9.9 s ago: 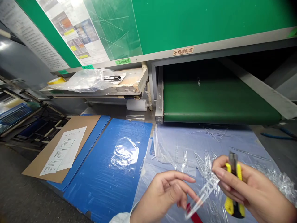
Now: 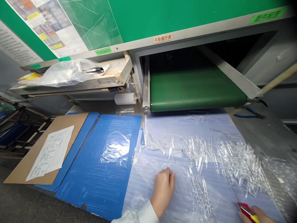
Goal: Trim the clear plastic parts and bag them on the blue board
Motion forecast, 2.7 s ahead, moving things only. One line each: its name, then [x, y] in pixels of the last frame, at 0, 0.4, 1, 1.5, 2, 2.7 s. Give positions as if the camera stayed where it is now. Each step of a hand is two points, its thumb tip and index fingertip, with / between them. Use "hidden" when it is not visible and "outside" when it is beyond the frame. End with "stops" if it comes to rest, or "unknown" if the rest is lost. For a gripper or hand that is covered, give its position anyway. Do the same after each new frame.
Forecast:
yellow and black utility knife: hidden [230, 213] [222, 213] [217, 222] [217, 222] [203, 198]
clear plastic part: hidden hidden [203, 198] [200, 207] [200, 220] [194, 187]
left hand: [172, 174]/[172, 181] [174, 178]/[173, 172] [206, 199]/[204, 199] [202, 195]/[197, 198] [200, 197]/[198, 208] [175, 187]/[175, 179]

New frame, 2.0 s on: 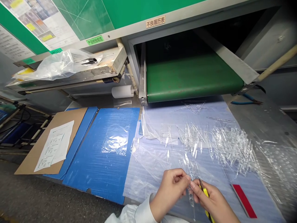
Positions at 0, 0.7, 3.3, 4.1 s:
yellow and black utility knife: [206, 196] [196, 179] [170, 167] [202, 156]
clear plastic part: [191, 195] [188, 170] hidden hidden
clear plastic part: hidden hidden [170, 144] [175, 152]
left hand: [191, 176]/[189, 186] [170, 171]/[170, 164] [170, 136]/[167, 139] [178, 144]/[175, 151]
right hand: [189, 181]/[192, 199] [190, 173]/[195, 180] [171, 167]/[172, 168] [190, 151]/[188, 154]

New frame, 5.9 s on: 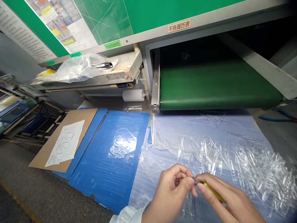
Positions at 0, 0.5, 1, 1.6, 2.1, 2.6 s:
yellow and black utility knife: [213, 191] [216, 182] [189, 148] [205, 162] [199, 156] [203, 120]
bunch of clear plastic parts: [181, 149] [181, 149] [180, 149] [184, 157] [187, 161] [170, 140]
left hand: [195, 178]/[194, 182] [182, 166]/[183, 175] [180, 153]/[181, 150] [187, 154]/[187, 158] [189, 148]/[193, 150] [178, 142]/[178, 143]
right hand: [198, 186]/[196, 195] [196, 170]/[200, 177] [182, 145]/[185, 146] [198, 162]/[188, 160] [189, 152]/[186, 152] [188, 121]/[189, 120]

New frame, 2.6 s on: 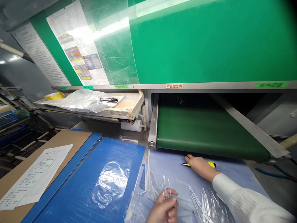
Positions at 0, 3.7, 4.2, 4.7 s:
yellow and black utility knife: [200, 165] [214, 173] [224, 217] outside
bunch of clear plastic parts: [167, 195] [180, 209] [182, 219] outside
left hand: [176, 197]/[176, 195] [191, 216]/[190, 210] [189, 204]/[193, 209] [198, 216]/[194, 213]
right hand: [185, 163]/[186, 162] [209, 173]/[210, 171] [207, 218]/[195, 219] outside

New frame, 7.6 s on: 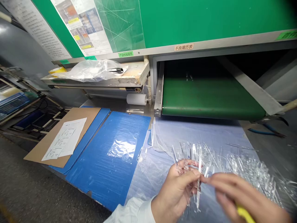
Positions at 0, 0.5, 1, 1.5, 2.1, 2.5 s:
yellow and black utility knife: [245, 215] [229, 190] [224, 213] [212, 209] [213, 207] [216, 200]
bunch of clear plastic parts: [188, 173] [189, 189] [182, 191] [178, 193] [177, 190] [175, 188]
left hand: [202, 172]/[196, 165] [206, 186]/[199, 184] [204, 196]/[199, 193] [200, 197]/[192, 197] [196, 193]/[191, 196] [192, 192]/[188, 198]
right hand: [218, 177]/[207, 170] [208, 164]/[221, 182] [209, 173]/[203, 179] [195, 200]/[196, 210] [196, 197]/[197, 209] [210, 187]/[205, 185]

